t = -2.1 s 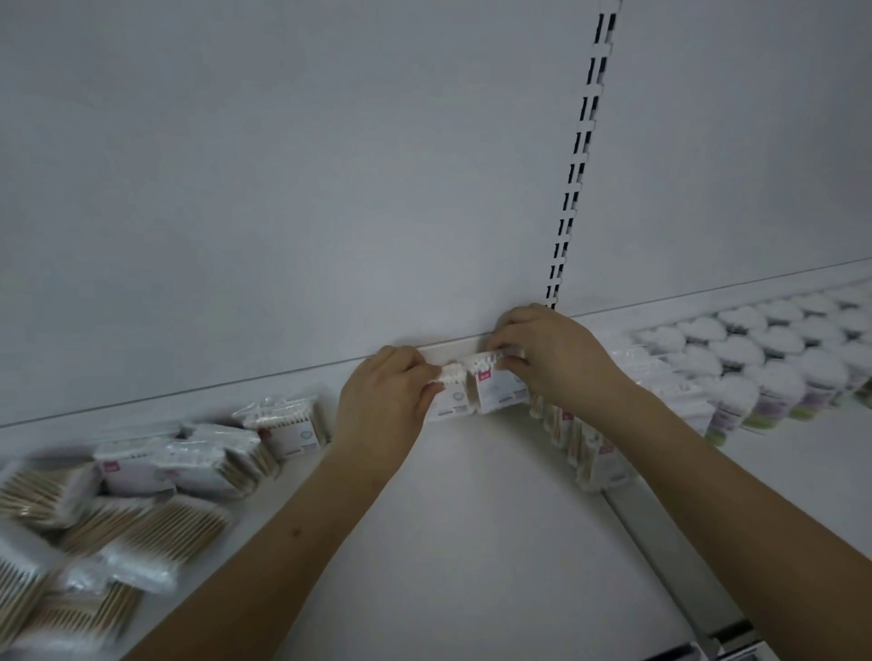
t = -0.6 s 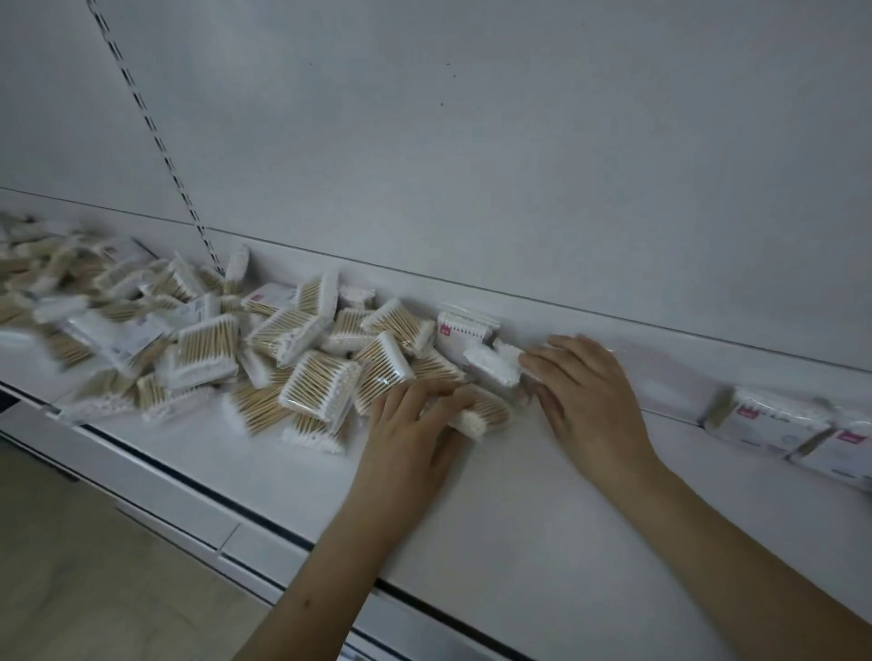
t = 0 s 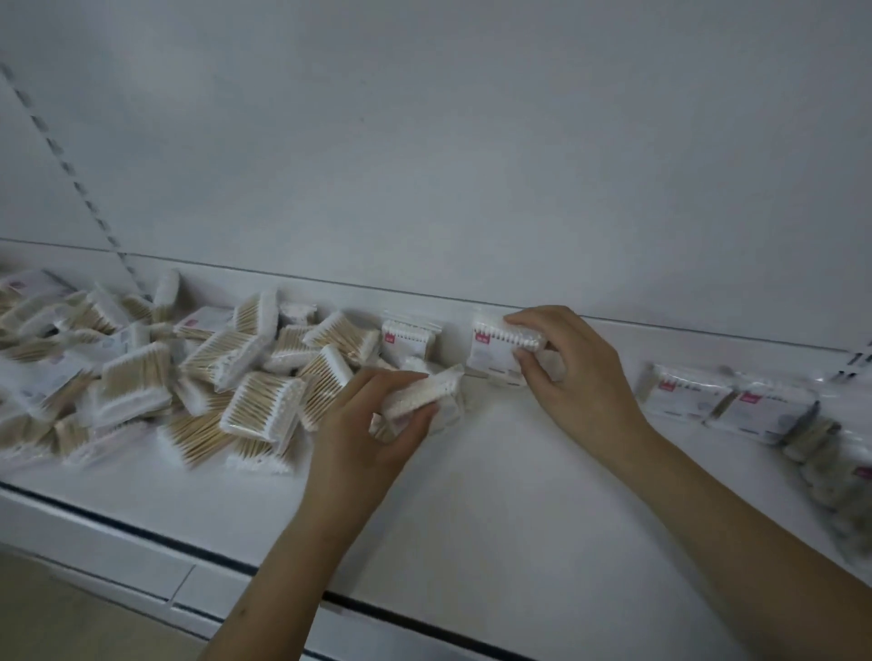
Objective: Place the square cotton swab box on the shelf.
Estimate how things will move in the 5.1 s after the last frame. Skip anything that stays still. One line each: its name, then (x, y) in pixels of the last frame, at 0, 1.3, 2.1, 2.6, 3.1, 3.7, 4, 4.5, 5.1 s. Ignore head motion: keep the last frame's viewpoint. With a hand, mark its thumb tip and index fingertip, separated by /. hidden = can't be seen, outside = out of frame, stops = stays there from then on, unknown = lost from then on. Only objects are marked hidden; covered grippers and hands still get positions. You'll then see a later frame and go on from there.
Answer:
cotton swab pack: (422, 399) (687, 415) (710, 417) (716, 410) (716, 410) (716, 410) hidden hidden hidden
cotton swab pack: (504, 349) (766, 427) (790, 438) (786, 436) (786, 436) (786, 436) hidden hidden hidden
cotton swab pack: (483, 358) (483, 358) (483, 358) (468, 373) (454, 389) (468, 414) (608, 419) (687, 430) (688, 434)
cotton swab pack: (517, 360) (517, 360) (517, 360) (517, 360) (513, 371) (557, 380) (721, 421) (790, 456) (798, 452)
left hand: (429, 408)/(423, 379) (673, 403)/(649, 363) (686, 411)/(645, 362) (488, 410)/(480, 377) (426, 413)/(433, 380) (454, 378)/(448, 360) (606, 409)/(600, 371) (687, 423)/(685, 383) (691, 412)/(673, 373)
right hand: (522, 348)/(510, 322) (794, 413)/(789, 392) (784, 385)/(782, 364) (571, 335)/(573, 300) (528, 393)/(518, 360) (571, 369)/(561, 347) (741, 417)/(722, 386) (797, 438)/(791, 411) (789, 427)/(787, 394)

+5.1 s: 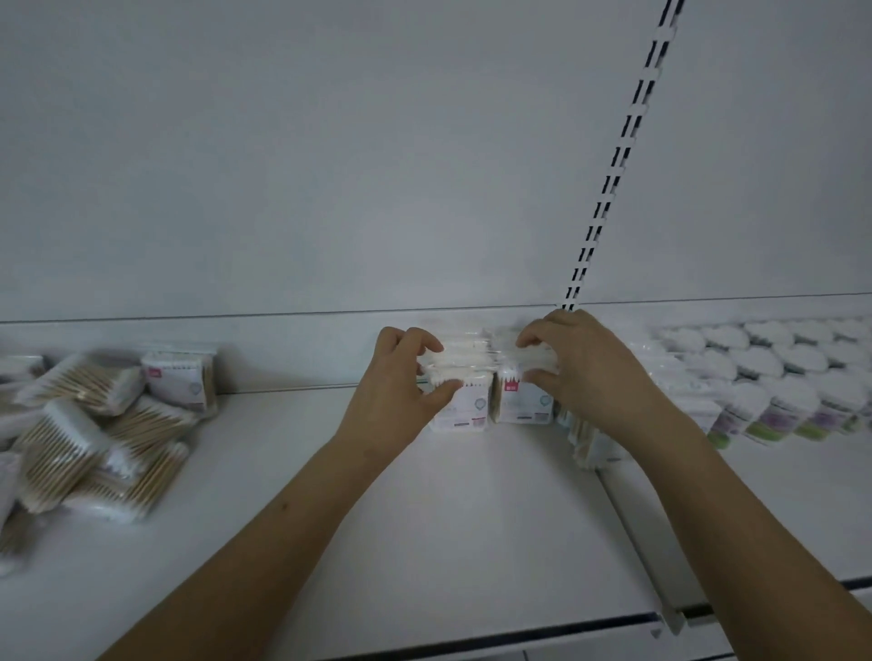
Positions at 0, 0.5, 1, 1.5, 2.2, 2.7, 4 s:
cotton swab pack: (57, 454) (57, 454) (53, 444) (29, 452) (46, 474) (282, 478) (462, 414)
cotton swab pack: (147, 429) (147, 429) (141, 448) (152, 411) (176, 408) (356, 420) (526, 409)
left hand: (457, 379)/(438, 348) (272, 441)/(264, 416) (66, 499)/(26, 455) outside (29, 496)/(3, 472) (275, 443)/(277, 436) (452, 422)/(434, 406)
right hand: (526, 373)/(522, 346) (296, 317)/(305, 240) (122, 478)/(134, 423) (167, 425)/(174, 406) (189, 409)/(186, 395) (367, 398)/(363, 391) (513, 397)/(514, 373)

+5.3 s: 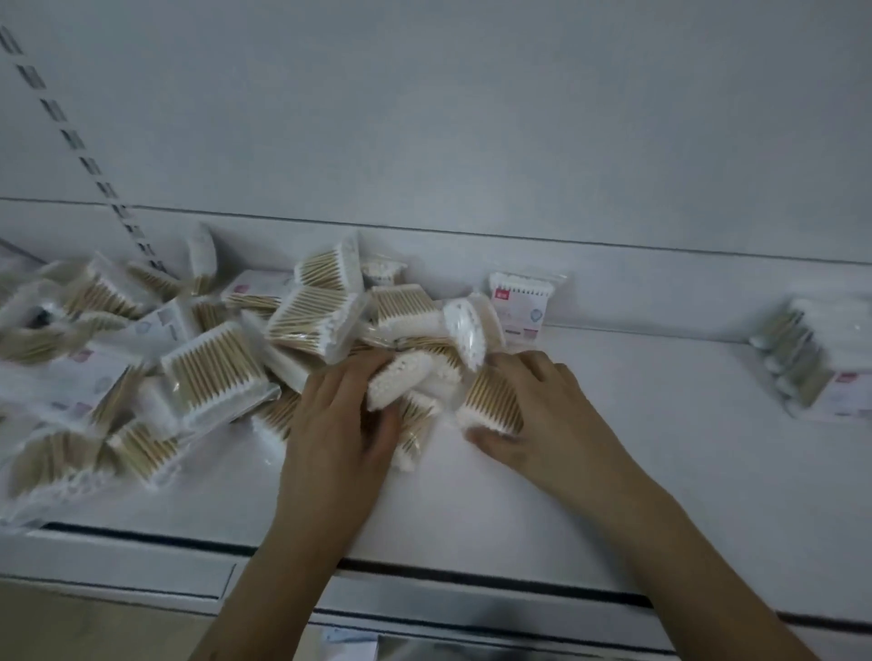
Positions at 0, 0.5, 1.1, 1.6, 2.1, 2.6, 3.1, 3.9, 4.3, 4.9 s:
cotton swab pack: (399, 379) (385, 379) (563, 386) (809, 412) outside outside outside hidden hidden outside
cotton swab pack: (493, 399) (512, 372) (658, 380) outside outside outside stops
cotton swab pack: (413, 429) (413, 429) (413, 429) (413, 429) (413, 429) (413, 429) (413, 429) (421, 429) (398, 421) (502, 409)
cotton swab pack: (471, 327) (471, 327) (471, 327) (471, 327) (471, 327) (471, 327) (471, 327) (493, 347) (503, 335) (609, 401)
left hand: (395, 403)/(389, 356) (389, 389)/(375, 415) (546, 395)/(549, 364) (757, 417)/(792, 384) outside (867, 408)/outside outside/(853, 351) (448, 446)/(410, 393) (415, 421)/(395, 411) (513, 434)/(475, 446)
right hand: (467, 437)/(483, 357) (496, 371)/(511, 345) (695, 369)/(685, 337) outside outside outside outside (476, 378)/(487, 308) (497, 359)/(494, 325) (612, 391)/(615, 372)

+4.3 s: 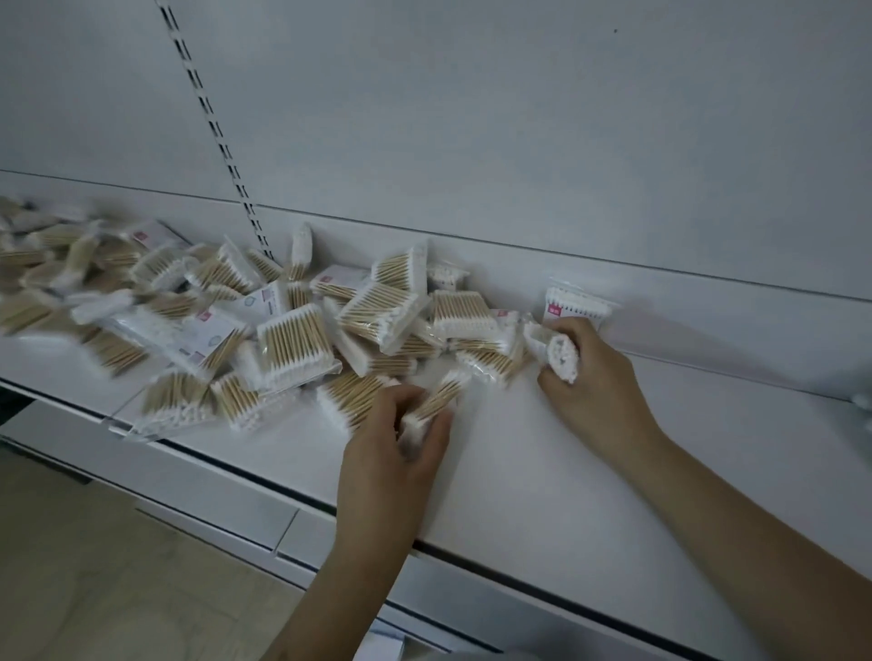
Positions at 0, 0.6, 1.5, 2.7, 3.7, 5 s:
cotton swab pack: (433, 409) (528, 415) outside outside hidden hidden
cotton swab pack: (552, 350) (638, 428) outside outside hidden hidden
cotton swab pack: (296, 346) (296, 346) hidden hidden (284, 330) (653, 327)
cotton swab pack: (576, 308) (576, 308) (576, 308) (576, 308) (561, 326) (784, 352)
left hand: (449, 412)/(433, 400) (540, 441)/(500, 445) outside outside (378, 366)/(325, 315) (663, 312)/(655, 282)
right hand: (543, 373)/(543, 338) (654, 420)/(660, 401) outside outside (558, 341)/(572, 306) (811, 362)/(835, 339)

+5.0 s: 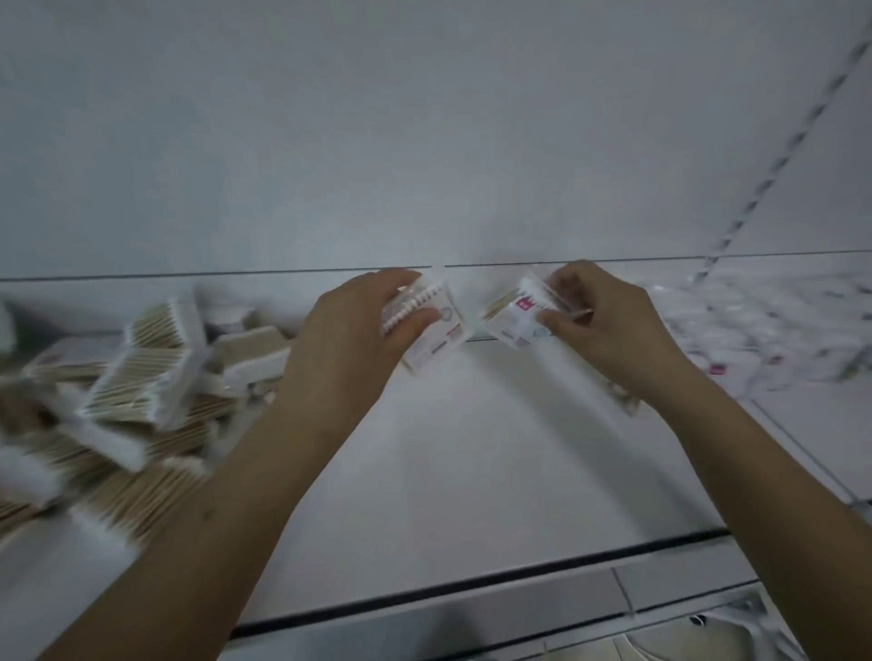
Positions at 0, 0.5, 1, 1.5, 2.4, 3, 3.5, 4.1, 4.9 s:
cotton swab pack: (425, 320) (519, 309) (526, 318) (529, 314) (526, 329) (526, 329) (526, 329) hidden hidden
cotton swab pack: (523, 312) (559, 322) (554, 321) (554, 322) (551, 322) (548, 322) (548, 322) (548, 322) hidden
cotton swab pack: (139, 499) (139, 499) (139, 499) (139, 499) (139, 499) (165, 493) (227, 462) (364, 424) (502, 333)
cotton swab pack: (253, 354) (253, 354) (253, 354) (253, 354) (253, 354) (264, 362) (297, 349) (438, 301) (563, 333)
left hand: (433, 304)/(421, 281) (503, 310)/(500, 293) (499, 306)/(502, 298) (504, 307)/(504, 306) (433, 383)/(434, 368) (216, 507)/(133, 494) (228, 471)/(202, 474) (366, 439)/(353, 462) (495, 339)/(482, 308)
right hand: (539, 314)/(546, 295) (569, 303)/(576, 294) (580, 294)/(583, 294) (584, 288)/(580, 291) (470, 218)/(466, 194) (299, 408)/(294, 358) (325, 357)/(322, 333) (464, 289)/(448, 261) (577, 313)/(569, 299)

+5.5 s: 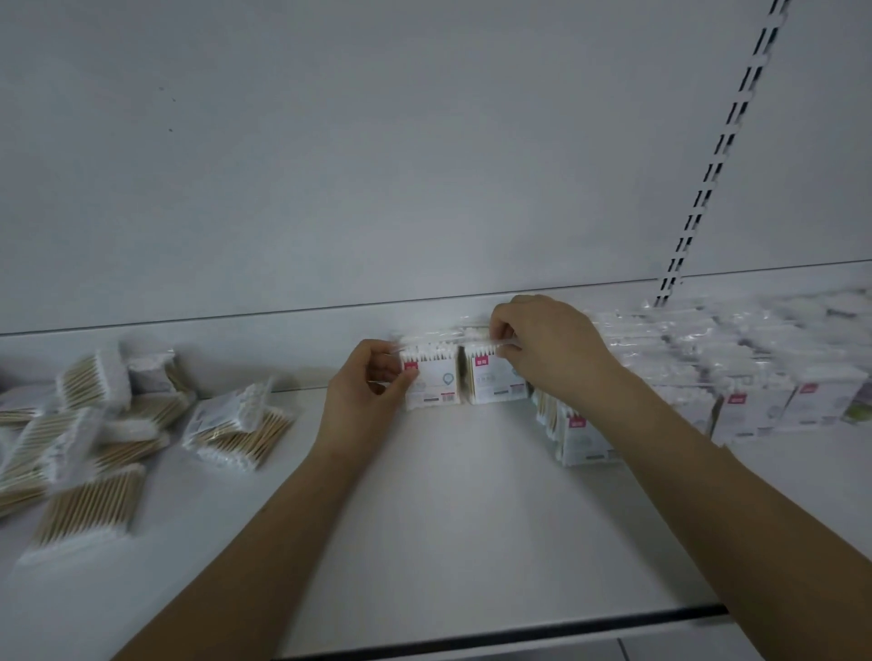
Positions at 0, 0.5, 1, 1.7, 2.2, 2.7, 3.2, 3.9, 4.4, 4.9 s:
cotton swab pack: (89, 511) (89, 511) (89, 503) (47, 505) (95, 455) (363, 373) (414, 386) (425, 384) (404, 384) (404, 384)
cotton swab pack: (49, 448) (49, 448) (49, 448) (58, 389) (207, 335) (452, 337) (484, 372) (485, 381) (470, 387) (470, 387)
left hand: (410, 370)/(400, 354) (378, 391)/(363, 366) (120, 520)/(71, 513) (42, 508)/(41, 499) (104, 463)/(88, 460) (360, 385)/(346, 364) (412, 380)/(402, 353) (416, 389)/(408, 355) (375, 390)/(357, 342) (190, 474)/(189, 458)
right hand: (501, 343)/(495, 334) (401, 266)/(402, 255) (112, 401)/(124, 357) (58, 384)/(54, 372) (244, 383)/(213, 346) (468, 333)/(478, 318) (498, 358)/(492, 339) (506, 368)/(502, 355) (449, 284)/(441, 270) (230, 324)/(226, 305)

